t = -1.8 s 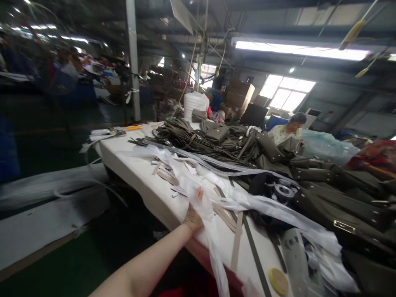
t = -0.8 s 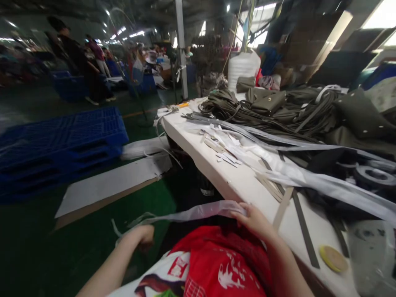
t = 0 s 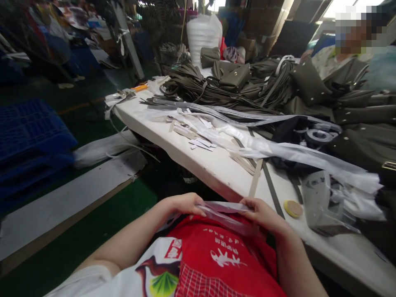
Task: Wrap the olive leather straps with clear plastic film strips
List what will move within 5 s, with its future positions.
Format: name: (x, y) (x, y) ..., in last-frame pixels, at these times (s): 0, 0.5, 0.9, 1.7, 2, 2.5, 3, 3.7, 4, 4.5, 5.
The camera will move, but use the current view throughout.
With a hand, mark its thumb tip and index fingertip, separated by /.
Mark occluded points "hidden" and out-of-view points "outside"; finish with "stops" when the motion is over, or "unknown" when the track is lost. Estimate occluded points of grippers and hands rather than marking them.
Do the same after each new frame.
clear plastic film sleeve: (224, 214) (219, 219) (205, 220) (184, 213) (186, 212) (204, 198) (207, 194) (240, 187) (238, 186) (239, 187) (233, 185)
left hand: (208, 219)/(203, 218) (203, 226)/(199, 227) (227, 217)/(227, 215) (209, 167)/(202, 175) (213, 172)/(211, 172) (215, 174)/(207, 174) (214, 174)/(217, 173) (236, 193)/(231, 205) (236, 191)/(231, 201) (237, 195)/(235, 203) (233, 195)/(231, 206)
right hand: (239, 213)/(239, 213) (242, 240)/(241, 236) (234, 226)/(235, 226) (232, 198)/(233, 204) (231, 199)/(234, 206) (229, 192)/(224, 193) (236, 188)/(229, 188) (241, 192)/(235, 189) (281, 205)/(285, 201) (254, 198)/(250, 188) (231, 190)/(243, 199)

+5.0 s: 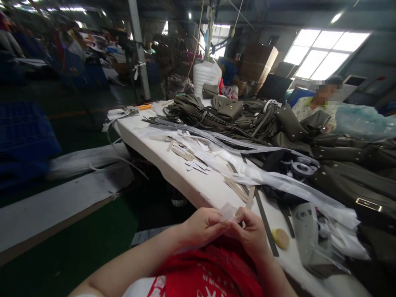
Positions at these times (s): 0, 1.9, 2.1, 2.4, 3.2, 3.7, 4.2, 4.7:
clear plastic film sleeve: (230, 214) hidden hidden hidden (208, 173) (204, 190) (210, 218) (211, 226)
pair of olive leather straps: hidden (242, 131) (236, 134) (235, 132) (250, 146) (331, 178) (314, 183) (263, 183)
right hand: (227, 219)/(239, 230) (232, 126)/(232, 123) (227, 127)/(229, 126) (229, 129)/(228, 131) (254, 150)/(259, 158) outside/(361, 151) (343, 181)/(298, 176) (243, 202)/(238, 202)

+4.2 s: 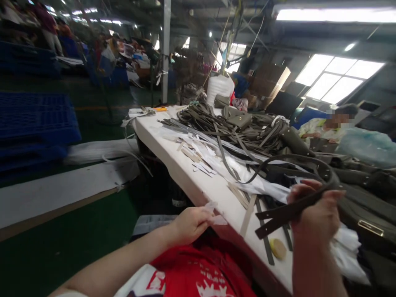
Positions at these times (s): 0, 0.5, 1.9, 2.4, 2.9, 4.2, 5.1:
clear plastic film sleeve: (213, 214) (215, 220) (206, 222) (210, 229) (204, 218) (208, 224) (209, 238)
pair of olive leather straps: (312, 194) (265, 189) (270, 212) (261, 204) (243, 199) (254, 209) (250, 217)
left hand: (213, 223)/(216, 229) (216, 227)/(217, 239) (205, 228)/(204, 239) (208, 234)/(206, 246) (205, 223)/(202, 236) (207, 228)/(207, 239) (206, 245)/(205, 259)
right hand: (336, 192)/(298, 185) (246, 202)/(240, 204) (247, 208)/(238, 212) (233, 206)/(226, 212) (220, 201)/(216, 202) (290, 187)/(275, 191) (277, 190)/(266, 196)

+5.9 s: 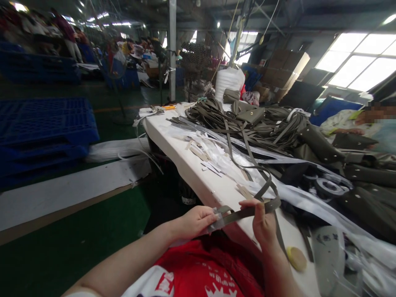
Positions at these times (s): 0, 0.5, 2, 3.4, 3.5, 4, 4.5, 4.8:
clear plastic film sleeve: (217, 220) (219, 204) (207, 212) (210, 215) (208, 208) (186, 212) (210, 207) (214, 206)
pair of olive leather straps: (257, 203) (253, 193) (237, 186) (252, 197) (253, 195) (228, 196) (238, 191) (240, 195)
left hand: (220, 217)/(218, 232) (219, 208)/(216, 221) (211, 202)/(209, 218) (214, 206)/(209, 222) (211, 199)/(206, 216) (196, 199)/(196, 215) (214, 198)/(214, 212) (216, 197)/(215, 213)
right hand: (260, 204)/(242, 206) (231, 201)/(223, 211) (219, 197)/(214, 190) (245, 190)/(233, 202) (245, 188)/(234, 201) (195, 193)/(187, 191) (218, 188)/(208, 192) (250, 177)/(244, 192)

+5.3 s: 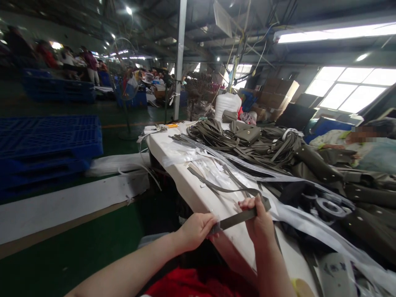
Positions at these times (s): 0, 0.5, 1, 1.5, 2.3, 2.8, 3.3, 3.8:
clear plastic film sleeve: (215, 228) (220, 231) (221, 230) (222, 228) (230, 213) (249, 196) (227, 216) (231, 215)
pair of olive leather straps: (243, 217) (246, 219) (245, 218) (243, 213) (254, 200) (276, 182) (304, 174) (325, 171)
left hand: (219, 218)/(217, 235) (225, 219)/(220, 237) (225, 221)/(219, 238) (226, 217)/(224, 231) (233, 203)/(233, 218) (254, 184)/(251, 201) (281, 174)/(276, 191) (316, 165)/(304, 186)
right hand: (258, 195)/(252, 207) (247, 208)/(243, 209) (232, 213)/(224, 216) (231, 209)/(223, 221) (272, 177)/(266, 189) (297, 156)/(288, 169) (328, 146)/(309, 160) (369, 135)/(322, 142)

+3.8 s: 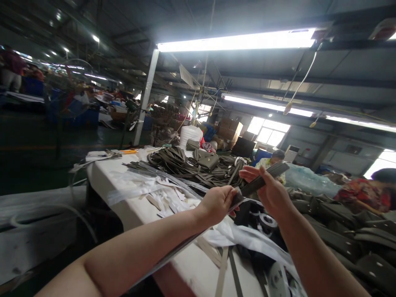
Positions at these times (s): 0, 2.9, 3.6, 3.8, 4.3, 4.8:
clear plastic film sleeve: (183, 246) (208, 183) (208, 204) (210, 203) (209, 195) (205, 194)
pair of olive leather straps: (244, 191) (208, 183) (208, 204) (210, 203) (209, 195) (205, 194)
left hand: (239, 188)/(237, 205) (157, 150)/(153, 149) (170, 211)/(167, 204) (170, 216)/(168, 208) stops
right hand: (257, 168)/(242, 172) (246, 204)/(246, 205) (256, 233)/(252, 231) (262, 213)/(259, 213) (261, 197)/(260, 193) outside

